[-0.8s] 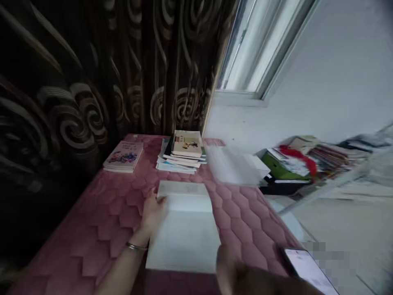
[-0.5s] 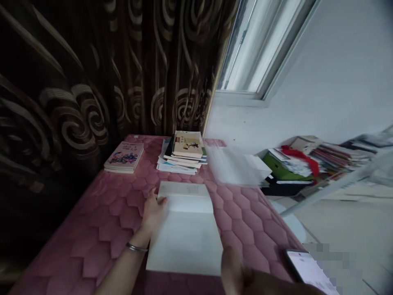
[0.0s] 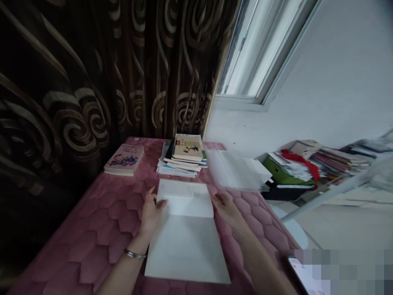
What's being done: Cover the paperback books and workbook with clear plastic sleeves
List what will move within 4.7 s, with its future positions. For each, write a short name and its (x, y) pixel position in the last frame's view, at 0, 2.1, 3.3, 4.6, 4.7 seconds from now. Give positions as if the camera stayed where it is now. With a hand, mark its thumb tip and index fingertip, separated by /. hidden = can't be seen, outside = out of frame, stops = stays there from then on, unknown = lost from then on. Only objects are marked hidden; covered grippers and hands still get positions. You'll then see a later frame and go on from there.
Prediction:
left hand: (165, 199)/(154, 186) (167, 208)/(171, 206) (177, 199)/(176, 187) (169, 194)/(165, 183) (174, 193)/(170, 184)
right hand: (212, 193)/(212, 198) (203, 200)/(199, 198) (188, 209)/(187, 201) (190, 193)/(199, 185) (190, 193)/(199, 185)

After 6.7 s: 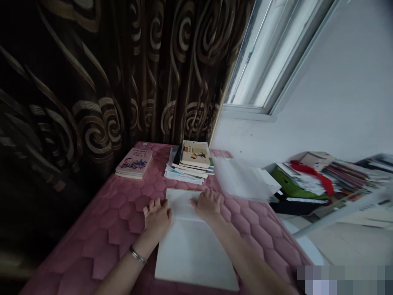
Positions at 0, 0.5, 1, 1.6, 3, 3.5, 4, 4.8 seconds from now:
left hand: (168, 209)/(167, 202) (168, 210)/(167, 205) (168, 209)/(167, 204) (168, 210)/(167, 204) (220, 220)/(213, 206) (220, 220)/(213, 208) (219, 220)/(213, 208) (173, 199)/(174, 189)
right hand: (191, 198)/(201, 192) (167, 188)/(177, 187) (168, 191)/(176, 188) (203, 209)/(198, 210) (211, 203)/(218, 206) (210, 195)/(216, 198) (210, 190)/(215, 194) (208, 202)/(208, 207)

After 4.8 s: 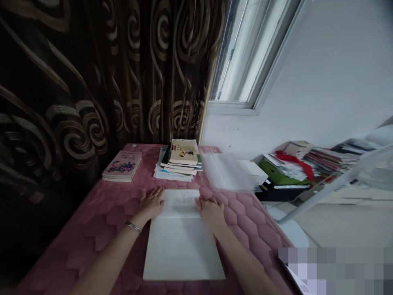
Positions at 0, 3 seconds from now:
beige illustrated paperback book: (183, 229) (171, 215)
left hand: (162, 199)/(163, 189) (153, 214)/(153, 213)
right hand: (196, 198)/(197, 203) (172, 193)/(171, 185)

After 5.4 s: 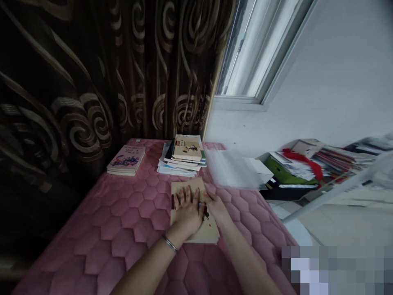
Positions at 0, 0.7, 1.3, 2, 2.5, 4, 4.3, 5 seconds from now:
beige illustrated paperback book: (192, 211) (192, 211) (188, 210) (185, 209) (185, 209) (184, 209) (184, 209) (192, 194)
left hand: (203, 203)/(198, 189) (189, 205)/(187, 191) (170, 192)/(168, 187) (184, 210)/(180, 194) (177, 210)/(176, 196) (179, 215)/(180, 199) (179, 214)/(180, 198) (176, 206)/(180, 197)
right hand: (204, 192)/(198, 192) (205, 198)/(203, 192) (201, 197)/(200, 190) (199, 198)/(198, 190) (170, 198)/(170, 187) (195, 213)/(193, 200) (198, 210)/(195, 208) unknown

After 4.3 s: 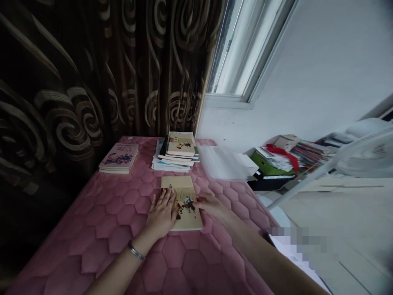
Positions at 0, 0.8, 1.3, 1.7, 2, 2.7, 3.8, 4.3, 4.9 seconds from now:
beige illustrated paperback book: (180, 202) (187, 188) (183, 204) stops
left hand: (175, 208)/(176, 193) (173, 200)/(176, 192) (161, 193)/(161, 187) (157, 205)/(159, 188) (162, 210)/(174, 201) (166, 207)/(170, 207) (167, 208)/(158, 187) stops

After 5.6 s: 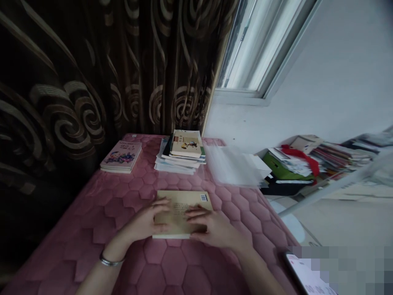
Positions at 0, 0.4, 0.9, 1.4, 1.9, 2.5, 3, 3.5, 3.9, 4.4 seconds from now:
left hand: (168, 229)/(173, 209) (165, 218)/(170, 215) (163, 200)/(160, 204) (154, 191)/(155, 190) (163, 166)/(162, 168) (161, 175)/(160, 179) (159, 178)/(160, 174) (157, 184)/(158, 178) (158, 186)/(157, 179) (164, 191)/(156, 178)
right hand: (192, 238)/(184, 226) (193, 221)/(190, 225) (173, 217)/(166, 204) (171, 214)/(166, 199) (172, 214)/(164, 201) (169, 217)/(165, 202) (169, 216)/(165, 203) (170, 216)/(164, 203) (170, 214)/(165, 202) (185, 201)/(180, 191)

